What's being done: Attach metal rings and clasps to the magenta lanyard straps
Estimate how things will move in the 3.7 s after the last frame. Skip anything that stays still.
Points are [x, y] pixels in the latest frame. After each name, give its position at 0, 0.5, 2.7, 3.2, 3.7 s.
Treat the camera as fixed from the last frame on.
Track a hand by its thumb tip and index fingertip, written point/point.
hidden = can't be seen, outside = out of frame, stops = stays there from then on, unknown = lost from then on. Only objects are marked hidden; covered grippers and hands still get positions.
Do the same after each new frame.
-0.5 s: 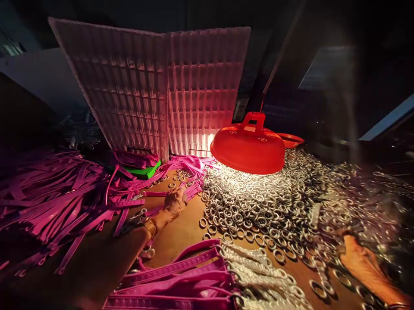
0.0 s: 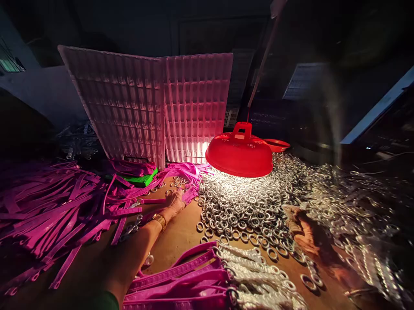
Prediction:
magenta lanyard strap: [184, 199] [185, 199] [183, 213] [181, 210] hidden
short white braided strap: hidden [216, 225] [192, 209] [189, 210] hidden
metal ring: hidden hidden hidden [221, 182] [226, 192]
left hand: [184, 201]/[183, 196] [182, 202]/[184, 198] [192, 216]/[193, 214] [190, 209]/[191, 205] unknown

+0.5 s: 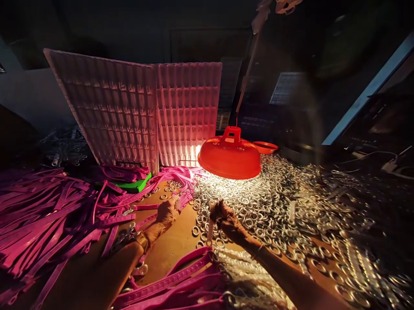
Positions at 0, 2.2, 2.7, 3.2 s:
magenta lanyard strap: [180, 204] [178, 218] [176, 215] hidden
short white braided strap: [211, 229] [187, 214] [184, 215] hidden
metal ring: hidden hidden [216, 185] [220, 194]
left hand: [177, 206]/[179, 202] [187, 221]/[188, 218] [185, 213]/[186, 210] unknown
right hand: [210, 213]/[215, 213] [219, 192]/[215, 188] [215, 191]/[214, 188] [218, 195]/[220, 198]

